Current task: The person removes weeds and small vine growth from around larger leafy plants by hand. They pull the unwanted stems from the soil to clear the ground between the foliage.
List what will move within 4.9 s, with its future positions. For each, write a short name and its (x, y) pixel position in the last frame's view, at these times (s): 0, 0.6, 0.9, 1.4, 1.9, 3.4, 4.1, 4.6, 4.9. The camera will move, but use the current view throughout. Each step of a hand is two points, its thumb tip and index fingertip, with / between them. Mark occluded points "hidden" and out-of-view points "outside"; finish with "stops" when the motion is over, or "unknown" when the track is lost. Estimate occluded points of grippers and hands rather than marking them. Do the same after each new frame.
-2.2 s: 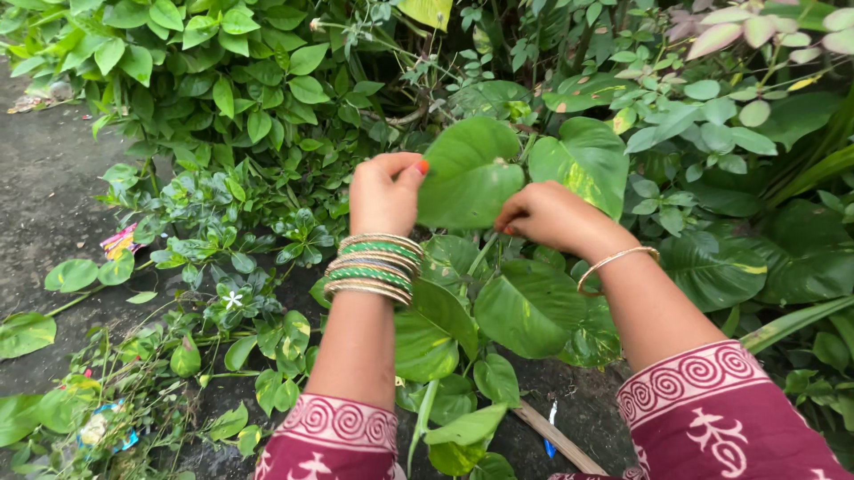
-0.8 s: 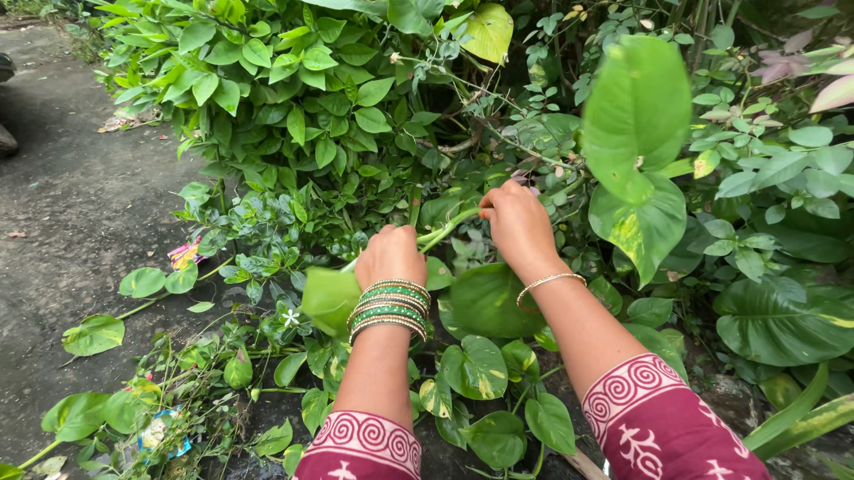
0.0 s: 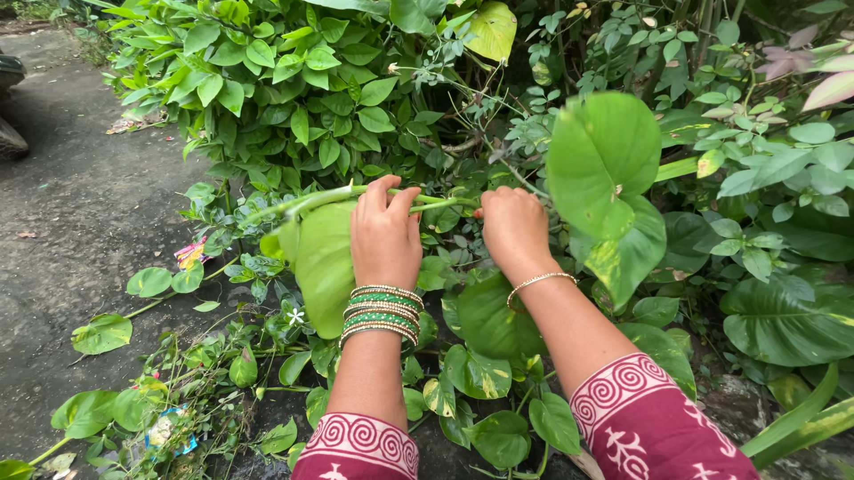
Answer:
large-leaved pothos vine with thick stem: (467, 204) (458, 189) (448, 194) (480, 285) (494, 289) (518, 270) stops
thin pothos vine with small variegated leaves: (660, 353) (660, 353) (660, 353) (660, 353) (660, 353) (651, 360) (603, 305) (584, 322) (580, 324)
left hand: (413, 216)/(414, 191) (445, 216)/(446, 213) (465, 222)/(461, 226) (484, 283)/(479, 278) (507, 291)/(494, 274) (640, 335)/(651, 325) (612, 323)/(594, 313) (579, 330)/(566, 324) (575, 331)/(564, 329)
right hand: (480, 212)/(489, 214) (470, 189)/(479, 187) (454, 185)/(463, 191) (450, 222)/(453, 208) (492, 260)/(476, 248) (668, 369)/(680, 366) (599, 354)/(605, 322) (628, 384)/(632, 370) (616, 386)/(613, 383)

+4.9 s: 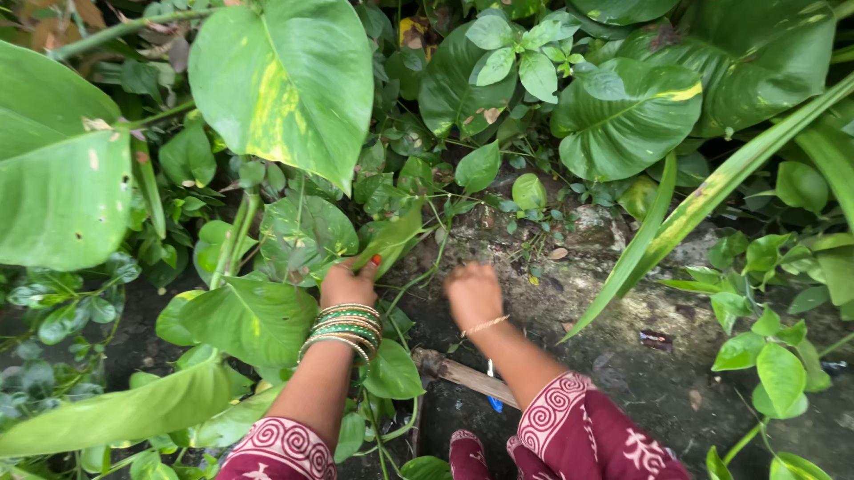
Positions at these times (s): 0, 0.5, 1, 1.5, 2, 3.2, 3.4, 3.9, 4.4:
thin pothos vine with small variegated leaves: (394, 237) (390, 237) (392, 242) (396, 246) (408, 242) (445, 241) (449, 234) (447, 226) (474, 238)
left hand: (377, 260)/(369, 260) (373, 260)/(364, 261) (377, 265)/(365, 262) (376, 267)/(367, 267) (390, 268)/(367, 272) (346, 296)/(352, 291) (348, 303)/(360, 289) (382, 311)/(359, 286) (392, 311)/(367, 286)
right hand: (460, 291)/(457, 287) (475, 266)/(474, 258) (477, 284)/(475, 282) (524, 251)/(524, 251) (478, 243)/(482, 244) (479, 299)/(485, 300) (440, 272)/(434, 270) (396, 259)/(391, 268) (392, 276)/(384, 282)

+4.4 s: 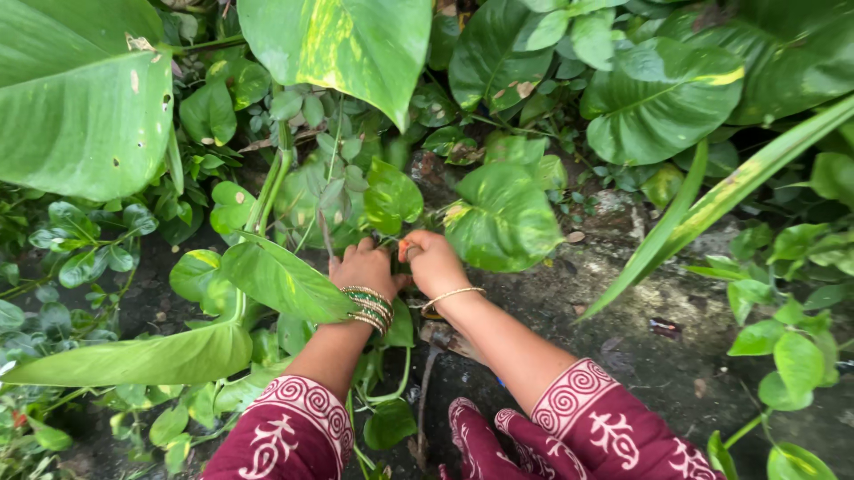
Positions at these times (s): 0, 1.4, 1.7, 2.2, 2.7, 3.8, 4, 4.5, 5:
thin pothos vine with small variegated leaves: (491, 217) (431, 213) (460, 232) (457, 238) (451, 233) (437, 235) (438, 236) (440, 237) (470, 259)
blue and white plastic wrapper: (499, 360) (499, 360) (499, 360) (499, 360) (499, 360) (492, 364) (492, 366) (526, 270) (475, 175)
left hand: (408, 283)/(384, 257) (438, 289)/(446, 266) (510, 303)/(508, 249) (515, 306)/(523, 278) (496, 304)/(504, 282) (473, 305)/(483, 285) (475, 304)/(483, 285) (484, 299)/(488, 273) (444, 207)/(414, 138)
right hand: (410, 249)/(401, 254) (549, 247)/(539, 236) (548, 260)/(540, 250) (654, 317)/(656, 308) (621, 324)/(626, 320) (499, 344)/(505, 341) (502, 337)/(502, 333) (534, 272)/(534, 270) (464, 182)/(462, 183)

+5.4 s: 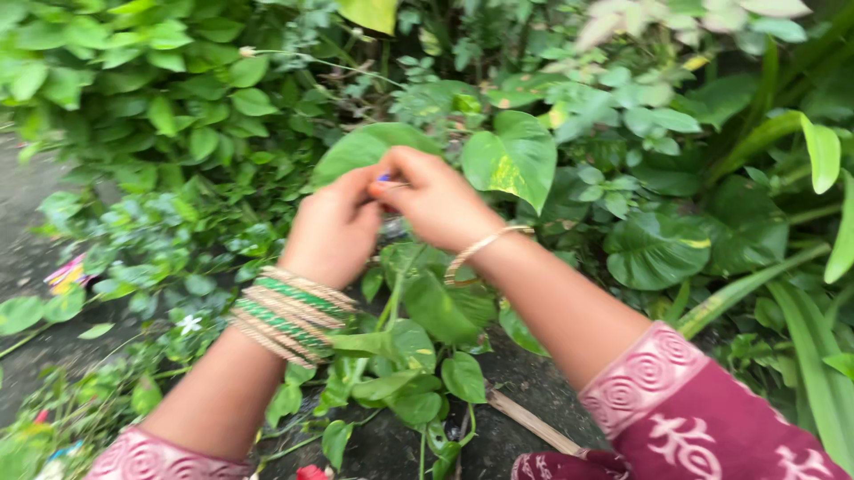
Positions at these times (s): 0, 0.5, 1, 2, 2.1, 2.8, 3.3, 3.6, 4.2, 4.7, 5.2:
blue and white plastic wrapper: (386, 180) (150, 367) (133, 451) (133, 451) (133, 451) (133, 451) (133, 451) (133, 451) (133, 451) (133, 451) hidden
small yellowish leaf scrap: hidden hidden hidden (378, 288) (452, 270) (525, 306) (429, 347) (429, 351) hidden hidden hidden
left hand: (377, 203)/(388, 172) (79, 357)/(97, 337) outside (365, 310)/(367, 309) (443, 305)/(439, 306) (508, 347)/(511, 338) (435, 397)/(442, 385) (433, 404)/(442, 391) (402, 306)/(404, 296) (69, 368)/(67, 333) (153, 310)/(152, 310)
right hand: (375, 189)/(382, 187) (101, 335)/(118, 331) (29, 450)/outside (403, 298)/(391, 287) (472, 294)/(470, 281) (535, 342)/(538, 331) (473, 426)/(453, 424) (482, 443)/(460, 426) (412, 320)/(388, 315) (172, 383)/(122, 366) (237, 324)/(208, 300)

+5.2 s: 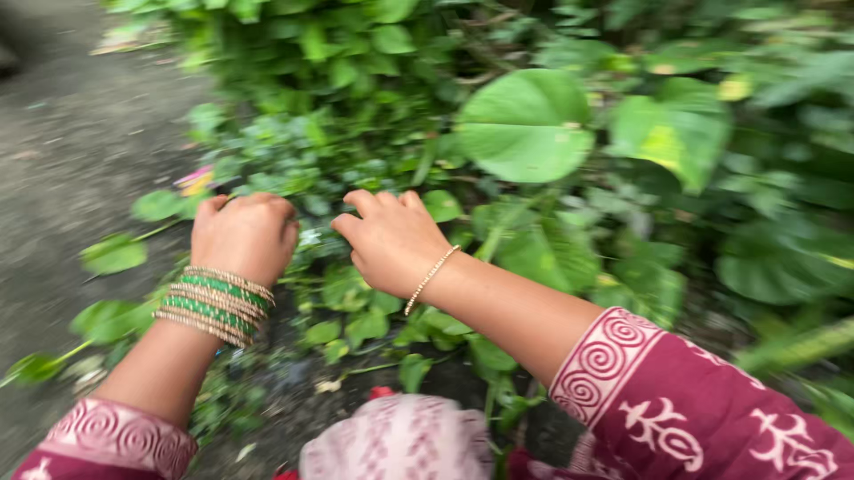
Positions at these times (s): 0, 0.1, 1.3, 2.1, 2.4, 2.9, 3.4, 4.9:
bunch of leafy weed stems: (777, 180) (777, 180) (777, 180) (759, 230) (719, 249) (663, 296) (652, 313) (760, 283)
left hand: (288, 225)/(285, 225) (356, 217)/(358, 211) (786, 223)/(801, 179) (724, 241)/(720, 240) (701, 246)/(699, 254) (667, 273)/(674, 274) (670, 300)/(677, 301) (630, 226)/(636, 228)
right hand: (362, 254)/(339, 225) (409, 235)/(393, 213) (847, 149)/(848, 135) (743, 243)/(731, 233) (704, 271)/(693, 272) (736, 264)/(725, 273) (738, 266)/(725, 269) (707, 248)/(713, 235)

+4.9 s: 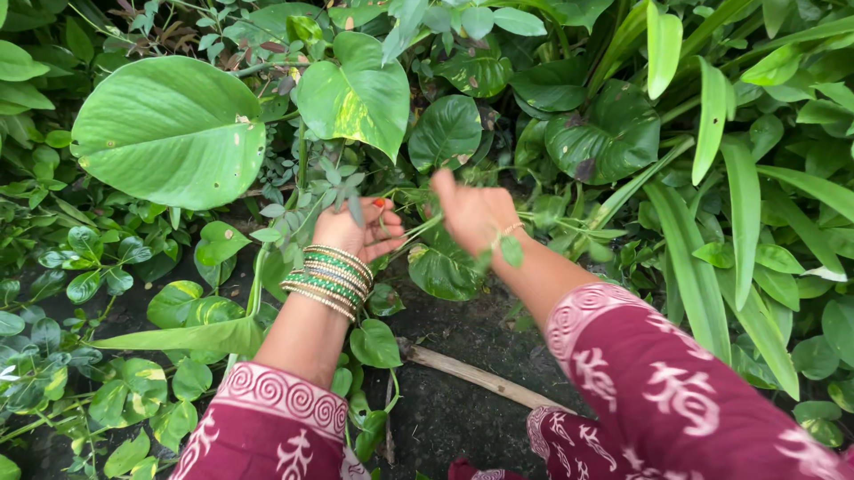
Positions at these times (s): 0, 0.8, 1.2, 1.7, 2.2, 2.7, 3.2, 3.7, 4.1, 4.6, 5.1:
bunch of leafy weed stems: (500, 220) (457, 216) (475, 209) (456, 215) (430, 235) (366, 276) (357, 283) (351, 293) (365, 281) stops
left hand: (375, 207)/(384, 206) (413, 233)/(411, 249) (337, 226)/(347, 224) (332, 229)/(332, 225) (337, 217)/(321, 210) (354, 219)/(356, 216) (348, 228)/(356, 242) (374, 230)/(350, 230) (374, 237)/(373, 233) (357, 243)/(352, 245) (359, 236)/(354, 239)
right hand: (448, 203)/(449, 188) (407, 282)/(410, 274) (460, 226)/(438, 191) (437, 223)/(425, 199) (379, 202)/(373, 186) (351, 222)/(349, 210) (371, 256)/(382, 221) (440, 227)/(439, 222) (382, 220)/(376, 214) (442, 210)/(433, 187) (463, 229)/(458, 229)

